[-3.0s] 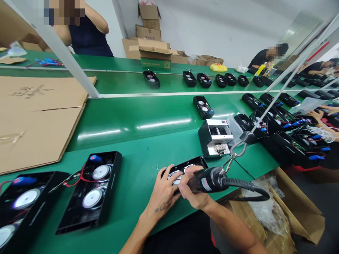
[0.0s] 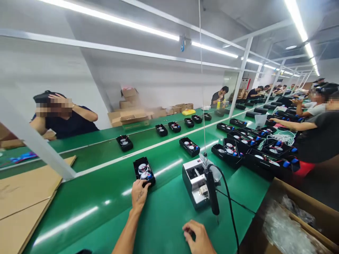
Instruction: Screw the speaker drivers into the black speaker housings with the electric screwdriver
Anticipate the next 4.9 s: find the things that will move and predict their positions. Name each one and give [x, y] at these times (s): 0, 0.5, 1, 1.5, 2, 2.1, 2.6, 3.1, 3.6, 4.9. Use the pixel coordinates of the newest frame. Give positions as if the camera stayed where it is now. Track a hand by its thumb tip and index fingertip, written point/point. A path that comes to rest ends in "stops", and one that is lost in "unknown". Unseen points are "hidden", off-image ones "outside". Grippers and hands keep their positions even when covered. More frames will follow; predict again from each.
black speaker housing: [144, 172] [140, 178] stops
black speaker housing: [85, 252] [85, 252] outside outside outside outside outside outside outside [170, 246]
left hand: [152, 177]/[148, 179] outside unknown
right hand: [185, 233]/[182, 233] [184, 234]/[184, 240] outside/[176, 244] outside/[177, 227] outside outside outside outside outside outside

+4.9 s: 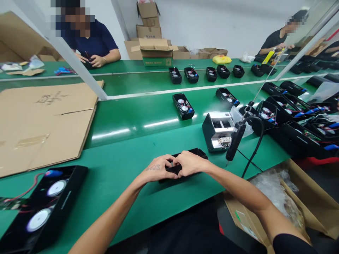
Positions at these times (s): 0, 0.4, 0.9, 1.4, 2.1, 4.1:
black electric screwdriver: [236, 141] [236, 141] [235, 137] [271, 136] [257, 150] [240, 158]
black speaker housing: [183, 164] [183, 164] [185, 174] [184, 170] stops
left hand: [177, 177]/[170, 177] [177, 176]/[171, 176] [177, 189]/[175, 187] [178, 182]/[176, 184] [181, 183]/[178, 182] [180, 180]/[179, 181]
right hand: [179, 177]/[174, 170] [178, 174]/[173, 169] [228, 142]/[235, 138] [248, 132]/[252, 129] [238, 150]/[240, 144] [221, 150]/[224, 148]

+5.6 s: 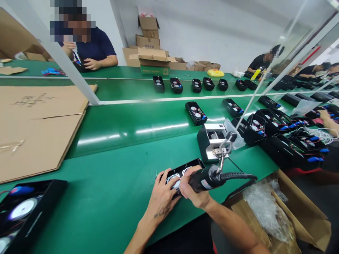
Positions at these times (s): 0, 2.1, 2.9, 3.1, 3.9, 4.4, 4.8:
black electric screwdriver: [204, 179] [226, 149] stops
black speaker housing: [181, 178] [177, 134] [181, 115] stops
black speaker housing: [25, 215] hidden outside outside [174, 192] [183, 184] [184, 181]
left hand: [180, 193]/[180, 189] [169, 145]/[166, 144] outside/[15, 234] outside [153, 221]/[161, 218] [165, 206]/[169, 203] [164, 200]/[171, 196]
right hand: [181, 184]/[186, 178] [195, 176]/[195, 166] unknown

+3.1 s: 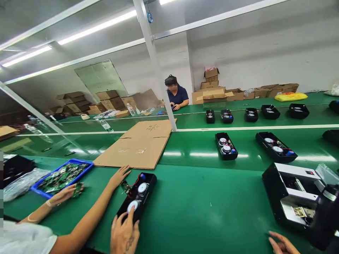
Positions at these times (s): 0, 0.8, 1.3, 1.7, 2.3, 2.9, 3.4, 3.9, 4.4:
black speaker housing: [138, 198] [237, 229] [248, 225] [248, 223] [245, 222] [246, 226] [248, 217] [247, 216] [250, 230]
left hand: [137, 218]/[140, 201] [212, 250]/[220, 252] [222, 243]/[227, 242] [220, 237]/[227, 236] [228, 244]/[230, 238] [228, 243]/[235, 241] [234, 229]/[229, 224] [234, 235]/[232, 228] [233, 247]/[230, 242]

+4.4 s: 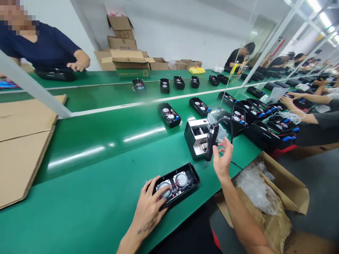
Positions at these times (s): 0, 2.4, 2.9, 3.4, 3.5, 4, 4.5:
black electric screwdriver: [212, 142] [181, 183] [184, 174] [223, 128] [213, 131] [213, 164] [209, 165]
black speaker housing: [174, 186] [174, 174] [169, 174] [164, 182] [163, 183] stops
left hand: [169, 203]/[166, 203] [167, 188]/[173, 180] [164, 189]/[167, 186] [169, 192]/[168, 186] [174, 191]/[171, 183] [175, 188]/[173, 186] [175, 188]/[173, 185]
right hand: [213, 147]/[218, 138] [158, 194]/[162, 189] [174, 168]/[180, 158] [206, 132]/[212, 130] [202, 138]/[207, 135] [196, 167]/[200, 159] [192, 168]/[196, 161]

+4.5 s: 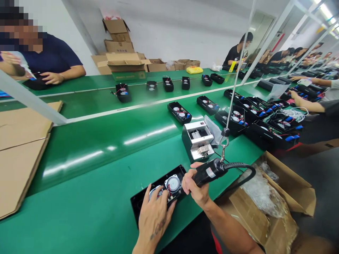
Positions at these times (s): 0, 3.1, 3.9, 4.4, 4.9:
black electric screwdriver: [206, 174] [211, 151] stops
black speaker housing: [162, 193] hidden [145, 122] stops
black speaker housing: hidden hidden outside [106, 231] [163, 198]

